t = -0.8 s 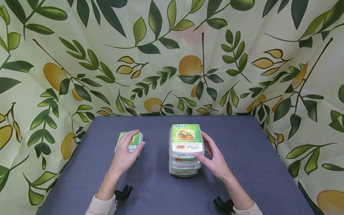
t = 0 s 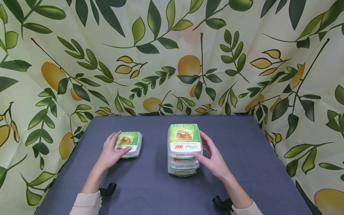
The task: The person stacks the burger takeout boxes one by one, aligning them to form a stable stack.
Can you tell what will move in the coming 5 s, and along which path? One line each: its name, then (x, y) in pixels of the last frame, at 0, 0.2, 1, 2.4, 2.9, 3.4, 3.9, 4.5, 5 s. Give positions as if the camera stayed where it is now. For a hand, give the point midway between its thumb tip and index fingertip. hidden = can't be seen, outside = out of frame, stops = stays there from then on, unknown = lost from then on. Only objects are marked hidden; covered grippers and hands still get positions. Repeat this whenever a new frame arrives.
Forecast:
green and white burger box: (128, 144) (128, 144) (129, 144) (140, 135) (144, 130) (146, 125) (148, 122) (157, 120) (167, 122)
left hand: (125, 140) (125, 142) (126, 145) (138, 137) (141, 132) (142, 128) (145, 125) (153, 123) (164, 125)

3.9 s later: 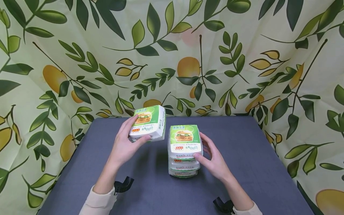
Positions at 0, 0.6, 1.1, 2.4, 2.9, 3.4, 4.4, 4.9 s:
green and white burger box: (148, 124) (157, 121) (166, 123) (178, 125) (180, 126) (183, 127) (185, 128) (186, 128)
left hand: (144, 126) (153, 124) (164, 126) (177, 128) (180, 128) (181, 127) (174, 131) (174, 131)
right hand: (199, 144) (199, 144) (199, 144) (200, 144) (203, 141) (202, 136) (205, 135) (206, 135)

